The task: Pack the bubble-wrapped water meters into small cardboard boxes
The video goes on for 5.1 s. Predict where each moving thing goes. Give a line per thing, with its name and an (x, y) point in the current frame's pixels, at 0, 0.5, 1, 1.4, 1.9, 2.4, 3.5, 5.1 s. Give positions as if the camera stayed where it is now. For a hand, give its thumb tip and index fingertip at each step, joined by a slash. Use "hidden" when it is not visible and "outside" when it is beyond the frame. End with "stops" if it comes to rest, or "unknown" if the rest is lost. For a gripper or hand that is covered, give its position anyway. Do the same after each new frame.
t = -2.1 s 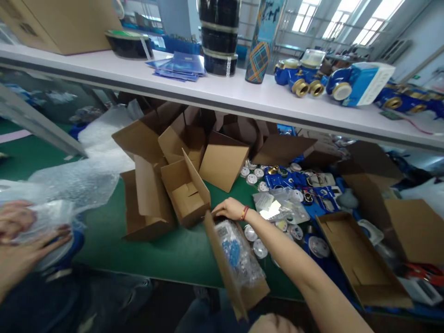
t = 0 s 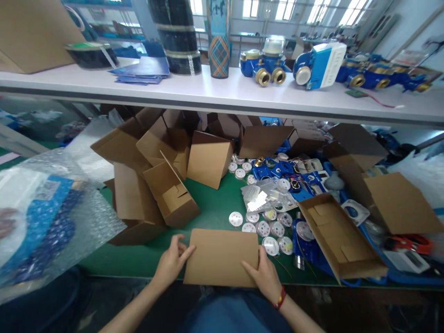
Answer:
small cardboard box with wrapped meter: (222, 258) (222, 266) (224, 263) (218, 266) (226, 229) (227, 228) stops
small cardboard box with wrapped meter: (135, 208) (135, 208) (135, 208) (135, 208) (135, 208) (128, 210) (118, 276) (155, 289)
left hand: (193, 251)/(189, 235) (211, 250)/(208, 243) (207, 251)/(209, 233) (197, 259)/(194, 245) (210, 244)/(203, 232) (138, 205)/(134, 218) outside/(106, 329) unknown
right hand: (246, 261)/(253, 244) (237, 259)/(241, 242) (239, 254)/(241, 232) (241, 256)/(242, 248) (235, 221)/(249, 208) (220, 238)/(217, 223) (94, 226)/(105, 232) (186, 286)/(179, 291)

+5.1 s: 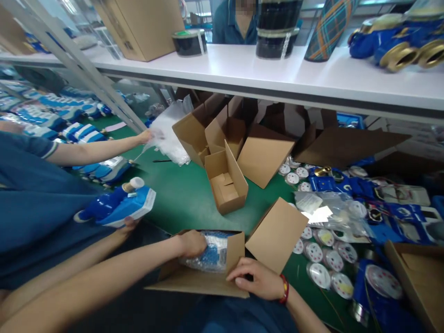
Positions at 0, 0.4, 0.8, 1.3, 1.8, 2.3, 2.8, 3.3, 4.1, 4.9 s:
small cardboard box with wrapped meter: (205, 264) (204, 264) (197, 265) (200, 259) (206, 255) (203, 261) (204, 256) (201, 253) (195, 261) (200, 267)
right hand: (237, 280)/(229, 280) (236, 275)/(226, 271) (249, 296)/(225, 281) (232, 271)/(232, 264) (220, 251)/(229, 227) (215, 256)/(224, 233) (216, 257)/(223, 231) (217, 251)/(222, 224) (217, 252)/(222, 227) (219, 251)/(224, 228)

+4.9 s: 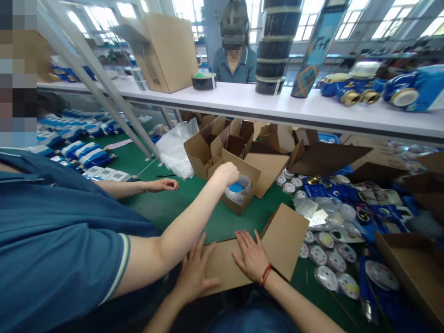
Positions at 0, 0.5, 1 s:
small cardboard box with wrapped meter: (284, 240) (280, 239) (271, 265)
small cardboard box with wrapped meter: (222, 265) (227, 248) (241, 250)
left hand: (213, 276)/(213, 245) (213, 266)/(217, 234) (240, 252)/(235, 234)
right hand: (234, 253)/(236, 231) (286, 218)/(298, 211) (274, 236)/(282, 223)

